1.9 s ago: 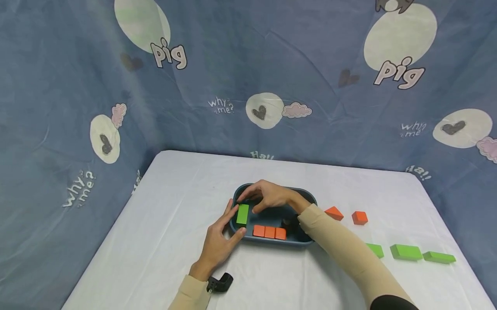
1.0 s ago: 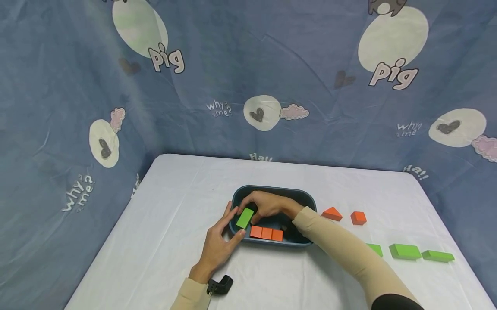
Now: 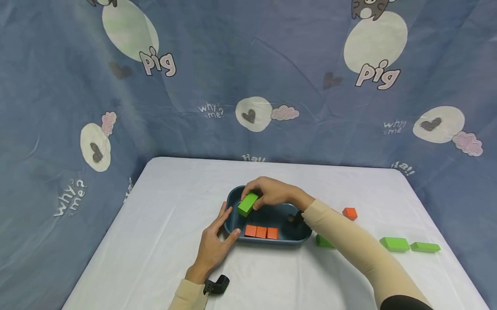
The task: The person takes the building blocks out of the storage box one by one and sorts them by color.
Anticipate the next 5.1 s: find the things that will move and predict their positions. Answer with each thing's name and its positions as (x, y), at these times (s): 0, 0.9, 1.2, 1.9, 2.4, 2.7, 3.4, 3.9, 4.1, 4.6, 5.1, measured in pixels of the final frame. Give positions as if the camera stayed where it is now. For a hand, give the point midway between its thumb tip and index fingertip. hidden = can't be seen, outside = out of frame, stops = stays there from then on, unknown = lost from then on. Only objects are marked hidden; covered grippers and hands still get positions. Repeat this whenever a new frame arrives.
green rectangular block: (248, 204) (298, 185) (326, 184) (386, 195) (435, 210) (452, 221) (453, 236) (457, 243) (456, 246) (455, 246) (454, 250)
right hand: (240, 204) (290, 186) (316, 184) (374, 193) (420, 208) (435, 218) (439, 232) (444, 243) (443, 244) (444, 239) (434, 213)

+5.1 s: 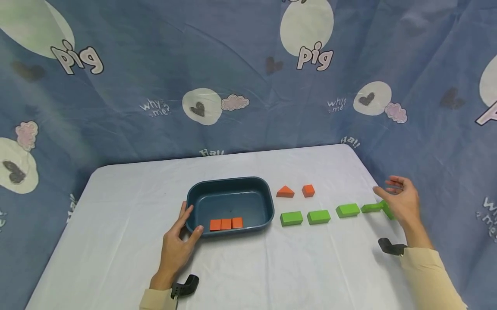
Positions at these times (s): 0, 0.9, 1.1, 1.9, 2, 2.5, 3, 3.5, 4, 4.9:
right hand: (373, 181) (291, 151) (272, 151) (216, 178) (213, 181) (207, 200) (221, 220) (230, 220) (233, 223) (227, 217)

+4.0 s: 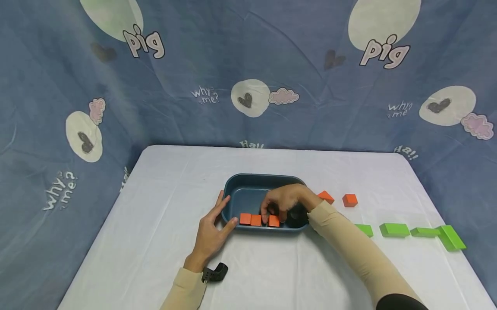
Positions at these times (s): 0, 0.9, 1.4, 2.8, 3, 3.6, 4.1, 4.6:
orange cube: (274, 220) (269, 214) (291, 182) (376, 187) (379, 190) (378, 198) (375, 201) (373, 204)
right hand: (268, 221) (264, 214) (283, 184) (362, 187) (365, 189) (364, 197) stops

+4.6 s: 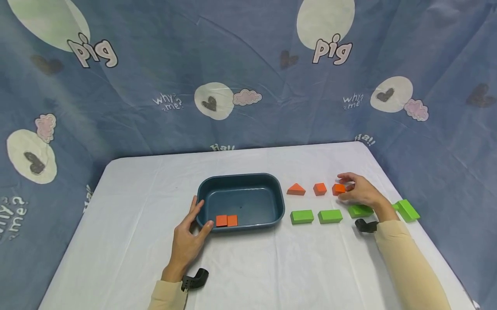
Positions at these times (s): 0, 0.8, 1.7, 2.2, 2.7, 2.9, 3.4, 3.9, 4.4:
right hand: (329, 187) (304, 167) (248, 162) (222, 176) (218, 198) (220, 202) (223, 216) (226, 220) (230, 223)

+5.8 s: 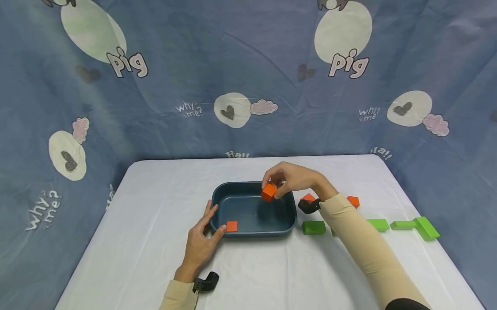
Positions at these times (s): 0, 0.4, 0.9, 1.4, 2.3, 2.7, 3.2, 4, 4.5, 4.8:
orange cube: (269, 192) (298, 181) (328, 176) (351, 175) (373, 195) (373, 200) (372, 202) stops
right hand: (262, 194) (290, 183) (319, 179) (342, 177) (362, 196) (362, 200) (362, 204) (341, 176) (291, 169) (268, 168)

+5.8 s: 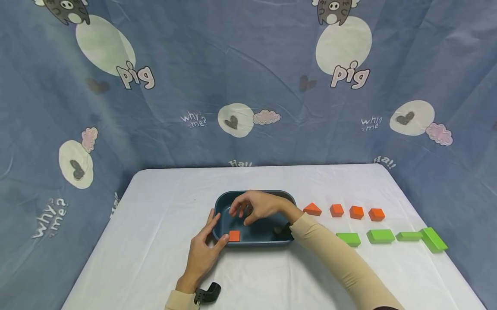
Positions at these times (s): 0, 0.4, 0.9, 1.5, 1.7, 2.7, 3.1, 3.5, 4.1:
orange cube: (234, 236) (234, 236) (234, 236) (240, 236) (239, 229) (290, 192) (326, 190) (348, 190) (374, 194)
right hand: (230, 218) (226, 223) (230, 235) (234, 238) (233, 231) (281, 193) (317, 191) (338, 192) (364, 195)

